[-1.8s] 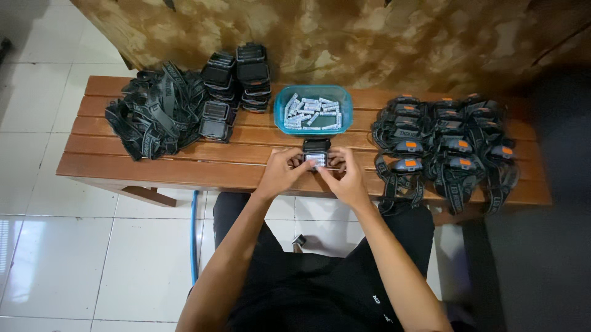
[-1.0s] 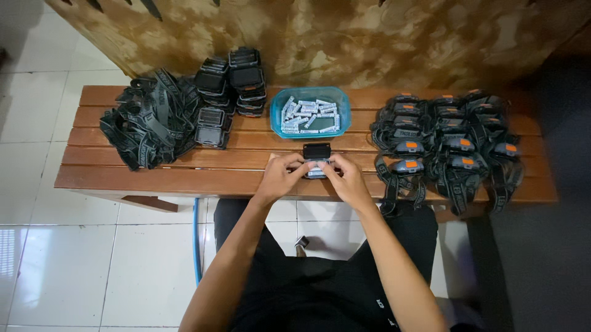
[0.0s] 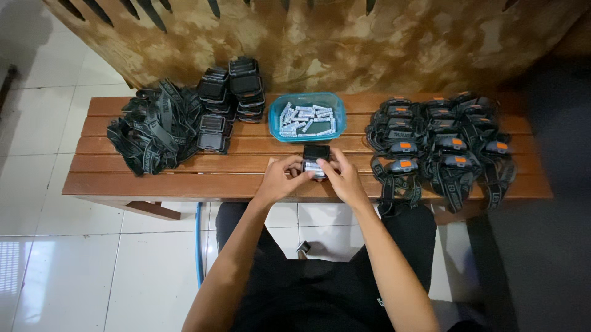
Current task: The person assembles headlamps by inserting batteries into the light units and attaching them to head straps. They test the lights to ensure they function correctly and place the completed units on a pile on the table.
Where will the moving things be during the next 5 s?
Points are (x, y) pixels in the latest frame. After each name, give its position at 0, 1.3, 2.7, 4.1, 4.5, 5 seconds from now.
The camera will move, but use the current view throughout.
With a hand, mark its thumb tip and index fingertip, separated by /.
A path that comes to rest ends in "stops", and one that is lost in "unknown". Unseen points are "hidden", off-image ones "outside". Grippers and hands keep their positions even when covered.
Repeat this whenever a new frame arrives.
black headlamp unit with orange button: (316, 165) (317, 164) (316, 163) (315, 166) (331, 161) (319, 166)
left hand: (311, 175)/(308, 168) (312, 170)/(308, 153) (312, 171)/(310, 147) (310, 167)/(307, 145) (314, 165)/(313, 152) (317, 171)/(319, 154)
right hand: (317, 161)/(318, 151) (320, 172)/(322, 156) (327, 161)/(321, 156) (311, 176)/(315, 149) (321, 170)/(338, 151) (313, 175)/(323, 154)

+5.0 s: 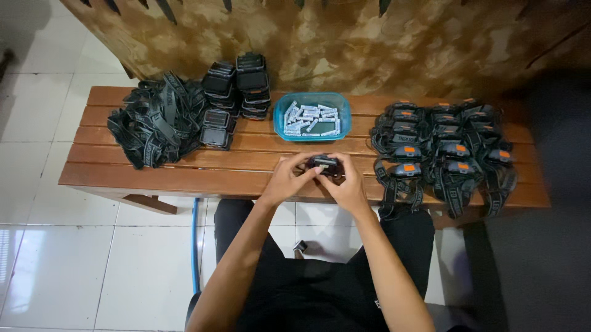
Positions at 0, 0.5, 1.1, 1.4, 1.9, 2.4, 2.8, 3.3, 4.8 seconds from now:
left hand: (322, 171)/(325, 154) (317, 177)/(323, 156) (320, 177)/(321, 154) (318, 174)/(318, 156) (319, 173)/(319, 158) (317, 177)/(316, 165) (325, 178)/(323, 154) stops

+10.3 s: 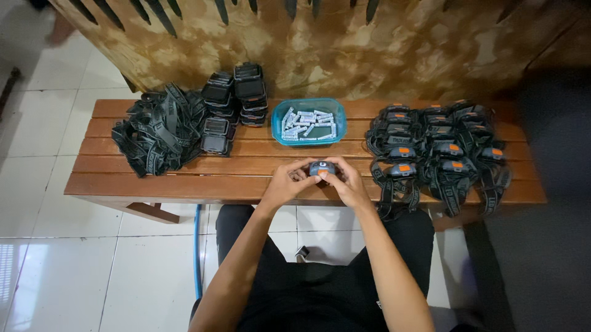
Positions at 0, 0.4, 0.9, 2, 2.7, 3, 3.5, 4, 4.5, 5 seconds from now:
dark LED HEADLIGHT head strap: hidden hidden hidden hidden (163, 125) (153, 111) (294, 176) (341, 196) (327, 210) (327, 244)
left hand: (318, 182)/(316, 159) (313, 165)/(313, 157) (305, 163)/(311, 155) (314, 174)/(303, 164) (174, 122)/(164, 122) (147, 96)/(143, 96) (292, 160)/(310, 151) (294, 191)/(302, 169) (280, 189)/(285, 185) (342, 240)/(351, 220)
right hand: (322, 174)/(323, 160) (325, 170)/(326, 154) (332, 162)/(328, 162) (324, 173)/(329, 158) (329, 170)/(331, 162) (330, 169)/(330, 164) (325, 183)/(338, 143) (383, 196)/(389, 180) (361, 225)/(367, 206) (336, 240)/(334, 199)

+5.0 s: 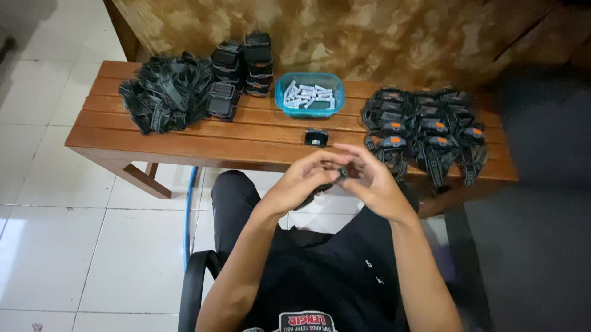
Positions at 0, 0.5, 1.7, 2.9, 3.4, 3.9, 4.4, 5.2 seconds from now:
dark LED HEADLIGHT head strap: (327, 182) (342, 169) (328, 164) (332, 155) (326, 164) (311, 172) (325, 177) (333, 180)
left hand: (341, 173)/(349, 160) (319, 191)/(319, 160) (322, 166)/(329, 144) (305, 141)/(308, 140) (330, 168)/(334, 149) (323, 183)/(329, 151) (330, 183)/(334, 161) (323, 169)/(318, 182)
right hand: (334, 180)/(335, 143) (385, 151)/(381, 141) (340, 166)/(339, 156) (362, 159)/(364, 141) (331, 174)/(333, 151) (336, 187)/(337, 146) (340, 175)/(340, 163) (353, 181)/(351, 155)

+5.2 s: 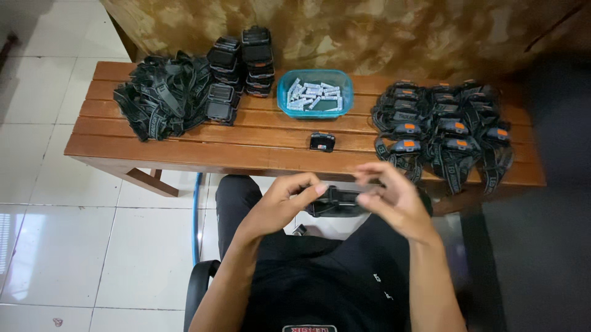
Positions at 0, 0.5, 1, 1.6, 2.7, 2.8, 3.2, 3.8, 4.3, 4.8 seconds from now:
dark LED HEADLIGHT head strap: (337, 198) (331, 189) (325, 175) (323, 162) (324, 160) (325, 160) (322, 162) (322, 161) (325, 160) (321, 166)
left hand: (325, 188)/(320, 202) (303, 197)/(300, 196) (329, 176)/(330, 161) (320, 144)/(314, 126) (320, 140)/(321, 127) (319, 140)/(319, 126) (319, 144)/(318, 126) (318, 136)/(322, 132) (319, 137)/(319, 132) (322, 140)/(323, 133)
right hand: (359, 199)/(357, 168) (367, 189)/(367, 179) (337, 174)/(326, 156) (332, 148)/(330, 140) (337, 145)/(334, 145) (334, 146)/(331, 145) (332, 147)/(330, 148) (333, 142)/(331, 144) (338, 139)/(336, 138) (329, 146)/(330, 134)

